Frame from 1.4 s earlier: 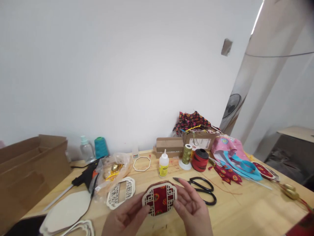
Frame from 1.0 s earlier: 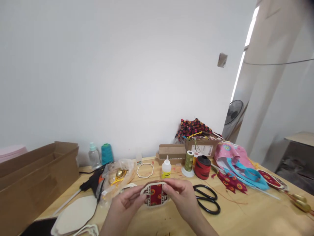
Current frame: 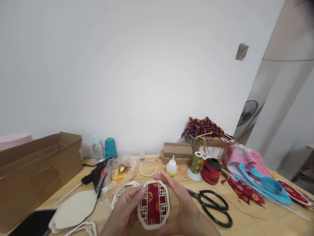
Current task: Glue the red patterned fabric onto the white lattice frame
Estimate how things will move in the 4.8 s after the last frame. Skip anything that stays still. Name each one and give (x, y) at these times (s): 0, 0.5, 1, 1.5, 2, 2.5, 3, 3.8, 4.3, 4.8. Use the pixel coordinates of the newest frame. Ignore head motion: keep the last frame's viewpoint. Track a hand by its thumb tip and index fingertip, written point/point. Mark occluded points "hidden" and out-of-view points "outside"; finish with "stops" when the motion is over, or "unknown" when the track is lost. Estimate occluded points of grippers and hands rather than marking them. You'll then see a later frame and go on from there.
white lattice frame with red patterned fabric: (154, 205) (150, 198) (151, 207) (154, 195) (153, 190) (154, 186) (153, 185) (150, 193) (149, 195) (152, 186)
left hand: (148, 189)/(153, 184) (144, 187)/(149, 183) (151, 191)/(156, 193) (145, 187)/(150, 187) (146, 187)/(149, 191) (151, 194)/(152, 196) (154, 198)/(154, 197) (155, 207)/(136, 171) (157, 205)/(140, 175) (147, 199)/(141, 172)
right hand: outside/(165, 173) (167, 194)/(162, 174) (166, 183)/(169, 209) (166, 181)/(173, 200) (164, 183)/(172, 205) (159, 191)/(163, 202) (154, 196)/(155, 198) (159, 200)/(159, 212) (156, 204)/(158, 218) (154, 202)/(154, 205)

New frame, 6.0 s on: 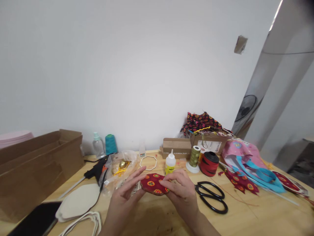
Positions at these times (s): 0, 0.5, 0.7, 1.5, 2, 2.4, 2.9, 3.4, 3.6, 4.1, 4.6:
white lattice frame with red patterned fabric: (155, 184) (153, 193) (154, 194) (147, 200) (148, 201) (150, 210) (152, 215) (152, 214) (152, 213) (148, 204) (147, 198)
black scissors: (209, 195) (209, 195) (209, 195) (199, 191) (203, 205) (188, 212) (186, 217) (187, 215) (187, 214) (208, 195) (211, 195)
left hand: (144, 187)/(146, 178) (148, 186)/(150, 183) (150, 187)/(153, 182) (145, 182)/(146, 184) (147, 186)/(146, 184) (150, 190)/(151, 189) (153, 196)/(153, 195) (152, 195)/(153, 195) (151, 195)/(152, 195) (146, 186)/(147, 184) (144, 182)/(151, 184)
right hand: (164, 184)/(159, 183) (159, 185)/(155, 186) (159, 185)/(155, 185) (203, 190)/(198, 186) (201, 212)/(195, 190) (189, 228)/(182, 196) outside/(182, 212) (185, 228)/(183, 210) (187, 222)/(181, 204) (212, 197)/(204, 189) (153, 180)/(151, 187)

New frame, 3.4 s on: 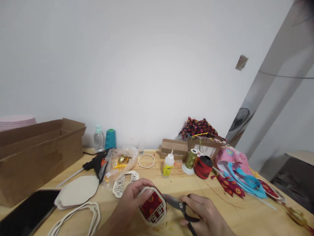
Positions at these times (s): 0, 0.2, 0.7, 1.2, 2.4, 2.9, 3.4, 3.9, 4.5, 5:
white lattice frame with red patterned fabric: (152, 206) (152, 205) (148, 197) (148, 192) (152, 198) (150, 190) (148, 185) (149, 178) stops
black scissors: (184, 209) (184, 208) (202, 195) (205, 194) stops
left hand: (153, 189)/(153, 190) (152, 189)/(152, 189) (147, 181)/(148, 180) (146, 177)/(152, 179) (150, 180)/(154, 181) (149, 177)/(151, 176) (146, 175)/(148, 173) stops
right hand: (181, 222)/(179, 206) (182, 217)/(178, 200) (205, 197)/(198, 189) (153, 176)/(151, 183) (155, 180)/(152, 186) (156, 178)/(155, 189) (153, 184)/(150, 187) (151, 190)/(148, 184) stops

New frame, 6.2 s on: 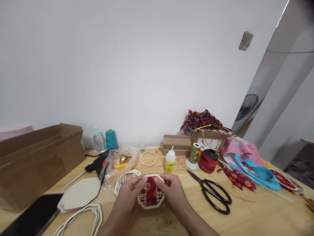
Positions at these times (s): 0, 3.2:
white lattice frame with red patterned fabric: (151, 191) (144, 196)
left hand: (150, 179)/(152, 174) (147, 172)/(156, 169)
right hand: (154, 178)/(152, 186) (138, 181)/(139, 159)

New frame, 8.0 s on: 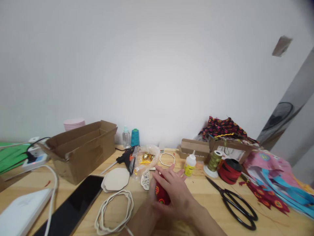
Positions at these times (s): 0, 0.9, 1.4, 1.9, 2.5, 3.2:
white lattice frame with red patterned fabric: (162, 193) (194, 207) stops
thin white outline frame: (114, 211) (113, 215) (143, 195) (203, 176) (196, 173) (191, 177)
right hand: (157, 208)/(153, 174) (130, 199)/(135, 199) (154, 178)/(152, 182) (185, 167)/(189, 179) (191, 164)/(185, 172) (190, 166)/(184, 170)

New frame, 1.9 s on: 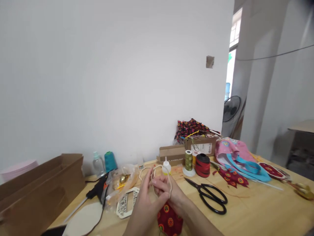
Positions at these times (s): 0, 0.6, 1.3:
thin white outline frame: (161, 183) (157, 182) (152, 188)
left hand: (162, 189)/(151, 169) (165, 190)/(151, 167) (140, 180)/(157, 180)
right hand: (152, 180)/(159, 190) (159, 174)/(157, 185) (159, 176)/(155, 183)

